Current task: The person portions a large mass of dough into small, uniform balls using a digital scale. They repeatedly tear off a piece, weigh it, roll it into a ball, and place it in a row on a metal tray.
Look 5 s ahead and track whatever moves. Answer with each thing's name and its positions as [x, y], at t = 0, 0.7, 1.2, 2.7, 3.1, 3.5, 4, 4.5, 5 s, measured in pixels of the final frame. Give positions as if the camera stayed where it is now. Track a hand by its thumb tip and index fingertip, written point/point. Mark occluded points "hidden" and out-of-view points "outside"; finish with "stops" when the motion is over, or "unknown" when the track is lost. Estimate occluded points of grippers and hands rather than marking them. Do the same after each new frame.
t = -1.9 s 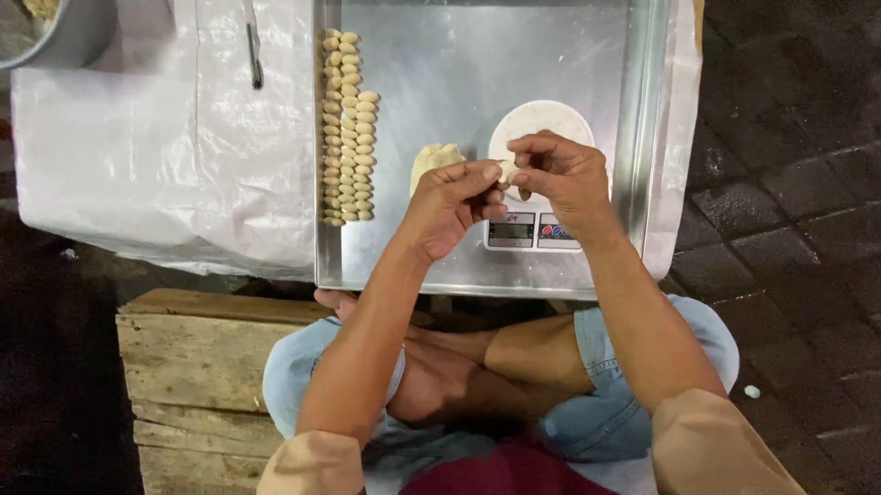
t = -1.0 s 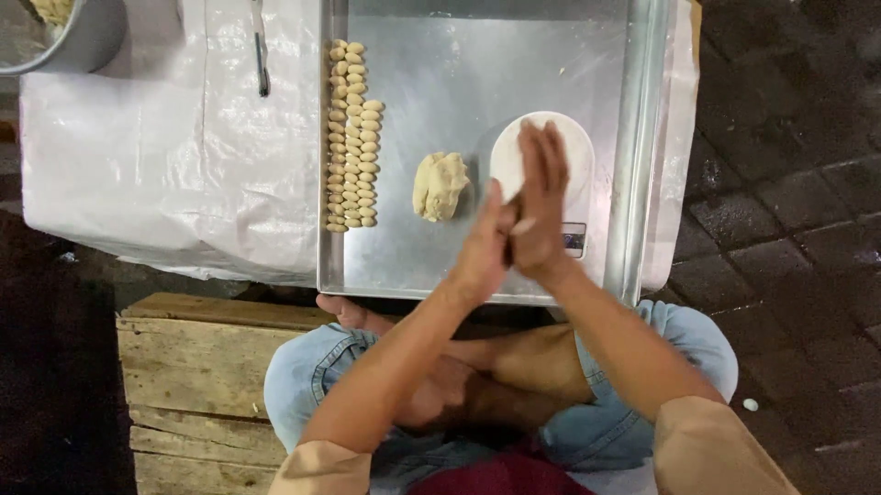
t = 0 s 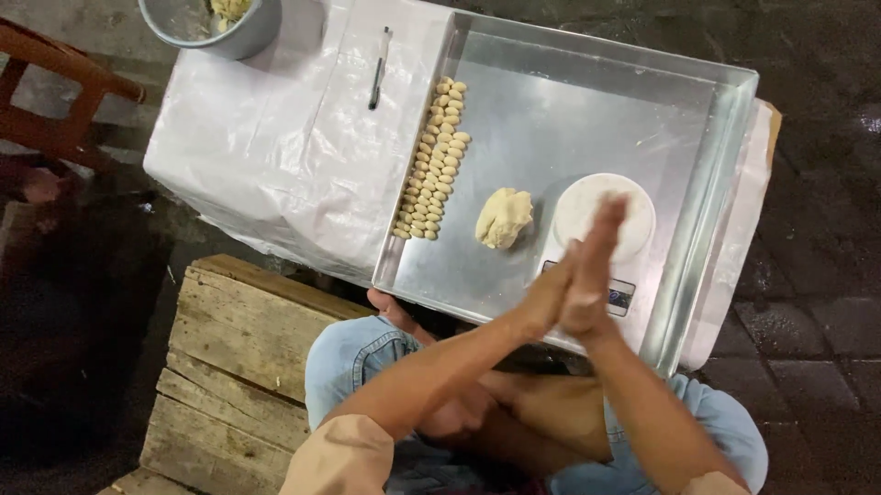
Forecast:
small dough ball: hidden hidden hidden hidden hidden hidden hidden [556, 216] [530, 180]
left hand: [580, 238]/[589, 247] [577, 246]/[592, 246] [598, 219]/[611, 224] [581, 220]/[588, 227] [569, 245]/[580, 246] [559, 215]/[558, 200] [564, 216]/[558, 203] [489, 171]/[485, 152] [277, 151]/[271, 138]
right hand: [587, 292]/[607, 211] [577, 254]/[602, 219] [628, 274]/[646, 191] [595, 258]/[609, 191] [577, 221]/[590, 191] [550, 224]/[559, 208] [554, 222]/[558, 213] [559, 220]/[566, 208] [532, 182]/[537, 178]

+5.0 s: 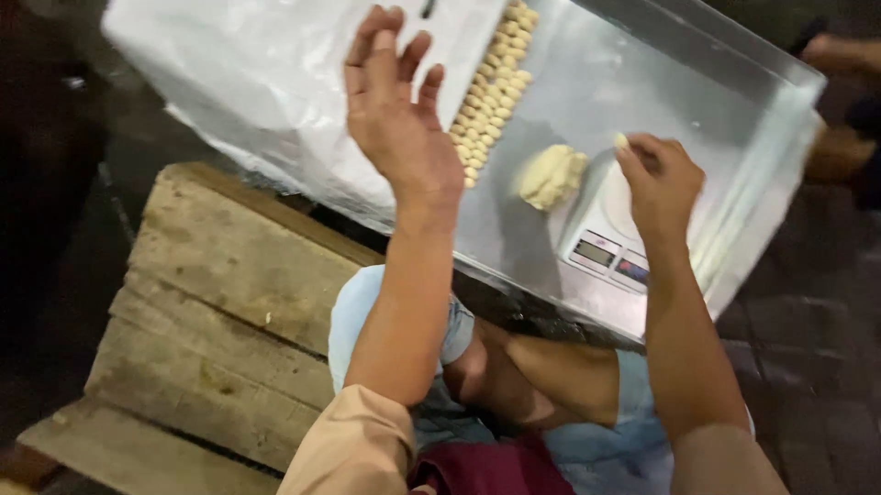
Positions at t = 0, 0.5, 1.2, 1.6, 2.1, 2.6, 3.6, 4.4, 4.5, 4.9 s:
large lump of pale dough: [551, 176] [551, 176] [551, 176] [551, 176] [569, 170] [606, 186] [654, 194] [639, 165] [627, 169] [640, 176]
small dough ball: [621, 142] [548, 73] [525, 66] stops
small dough ball: hidden hidden hidden hidden hidden hidden hidden [704, 189] [686, 196] [649, 202]
left hand: [384, 42]/[377, 22] [395, 44]/[395, 24] [422, 41]/[427, 26] [524, 69]/[518, 43] [562, 176]/[561, 148] [584, 216]/[606, 162] [590, 208]/[640, 171] [590, 188]/[590, 141] [581, 193]/[578, 143] [591, 200]/[587, 136]
right hand: [619, 144]/[621, 140] [550, 78]/[549, 73] [545, 70]/[526, 62] [572, 119]/[582, 121] [616, 216]/[621, 194] [621, 196]/[628, 181] [618, 198]/[630, 192] [705, 188]/[713, 180] [687, 194]/[694, 185] [649, 201]/[653, 192]

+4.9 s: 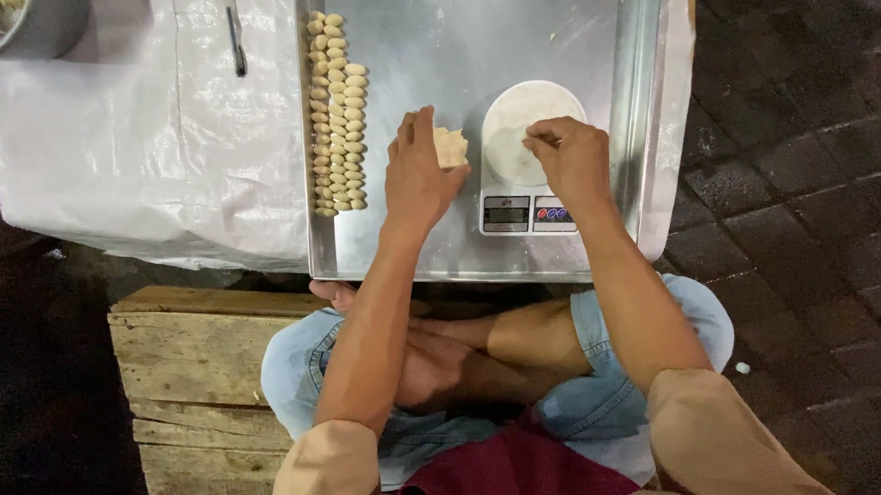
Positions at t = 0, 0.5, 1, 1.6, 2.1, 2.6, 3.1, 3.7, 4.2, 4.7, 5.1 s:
small dough ball: [533, 140] [536, 138] [537, 142] [497, 147] [498, 138] hidden hidden hidden hidden hidden hidden
left hand: [464, 171]/[428, 113] [465, 165]/[437, 117] [480, 145]/[474, 113] [494, 145]/[495, 153] [498, 133]/[496, 132] [491, 139]/[490, 138] [486, 147]/[489, 130] [514, 179]/[544, 177] [501, 175]/[545, 171] [488, 362]/[527, 257] [431, 360]/[473, 268]
right hand: [532, 139]/[532, 129] [547, 135]/[537, 130] [526, 147]/[527, 134] [500, 161]/[506, 140] [502, 151]/[506, 142] [494, 153]/[495, 145] [497, 157]/[499, 123] [546, 185]/[567, 93] [522, 220]/[566, 140] [501, 330]/[543, 220] [454, 371]/[481, 299]

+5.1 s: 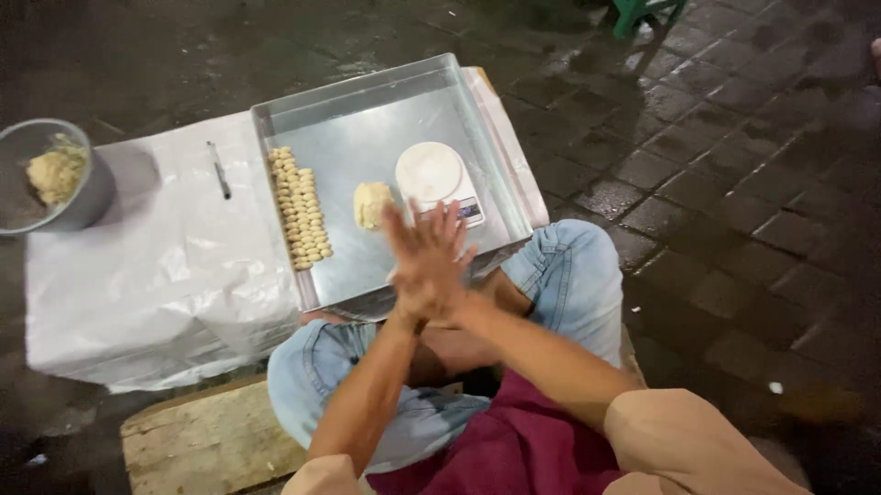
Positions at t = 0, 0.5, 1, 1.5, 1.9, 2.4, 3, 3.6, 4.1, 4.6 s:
large lump of pale dough: [373, 205] [373, 205] [373, 205] [373, 205] [373, 205] [373, 205] [373, 205] [371, 196] [372, 154] [365, 143]
small dough ball: hidden hidden hidden hidden [396, 215] [305, 164] [303, 160] stops
left hand: [390, 275]/[400, 216] [406, 220]/[449, 205] [395, 210]/[442, 203] [425, 222]/[451, 223] [406, 216]/[397, 205] [292, 169]/[301, 163] [314, 188]/[308, 162] [386, 214]/[355, 184] [388, 189]/[368, 157] [390, 188]/[369, 156]
right hand: [404, 267]/[401, 209] [421, 229]/[431, 170] [409, 250]/[403, 193] [425, 202]/[435, 156] [442, 168]/[447, 133] [442, 151]/[443, 135] [437, 158]/[432, 156] [401, 181]/[397, 174] [397, 166]/[396, 160] [399, 173]/[397, 163]

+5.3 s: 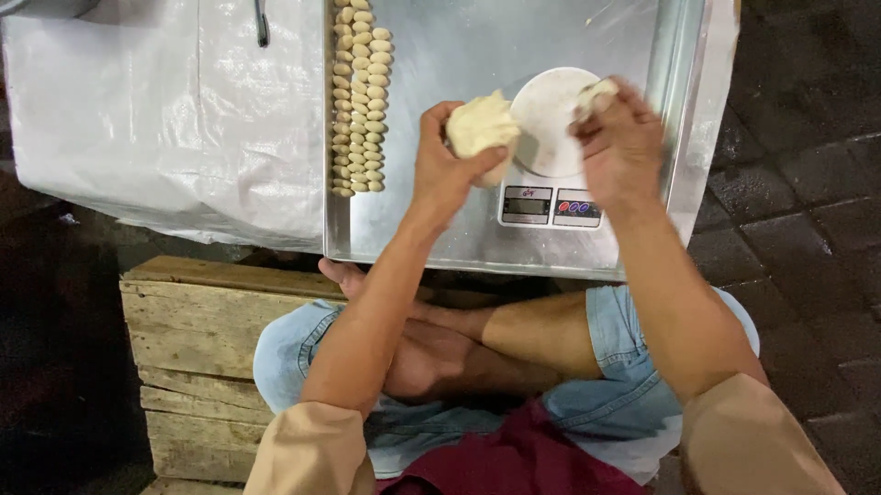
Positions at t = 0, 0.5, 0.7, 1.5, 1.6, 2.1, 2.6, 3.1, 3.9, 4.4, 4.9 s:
large lump of pale dough: [482, 129] [464, 142] [449, 154] stops
small dough ball: [595, 96] [561, 124] [554, 124] [554, 132] [555, 131] [549, 126] [533, 135] [525, 169] [528, 142] hidden hidden
left hand: [504, 155]/[462, 108] [475, 165]/[449, 108] [484, 150]/[458, 95] [490, 143]/[476, 107] [489, 143]/[477, 107] [489, 134]/[483, 98] [534, 155]/[519, 122] [517, 160]/[520, 165] [525, 143]/[526, 124] [495, 141]/[510, 123] [530, 199]/[554, 217]
right hand: [578, 107]/[584, 95] [566, 126]/[558, 116] [551, 130]/[556, 123] [554, 136]/[566, 141] [561, 135]/[564, 138] [563, 131]/[549, 117] [538, 131]/[542, 122] [528, 181]/[529, 144] [531, 148]/[532, 140] [514, 141]/[507, 135] [513, 260]/[501, 146]

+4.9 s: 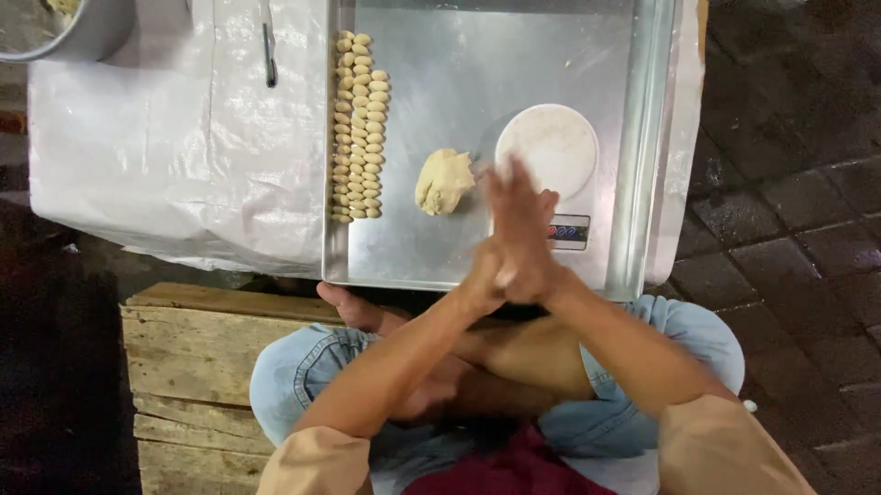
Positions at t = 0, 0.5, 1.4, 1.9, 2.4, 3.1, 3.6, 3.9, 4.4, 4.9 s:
small dough ball: hidden hidden hidden hidden hidden hidden hidden hidden [441, 160] [380, 57]
left hand: [519, 221]/[542, 239] [500, 199]/[522, 171] [465, 169]/[509, 161] [480, 188]/[507, 179] [496, 204]/[501, 173] [492, 186]/[519, 168] [492, 180]/[527, 177] [511, 188]/[542, 177] [462, 154]/[467, 126] [360, 57]/[381, 42]
right hand: [501, 276]/[487, 171] [514, 243]/[528, 139] [485, 240]/[504, 153] [477, 272]/[484, 169] [498, 274]/[484, 173] [529, 231]/[520, 143] [526, 194]/[533, 119] [557, 178]/[573, 103] [571, 148]/[579, 100] [559, 138]/[558, 103]

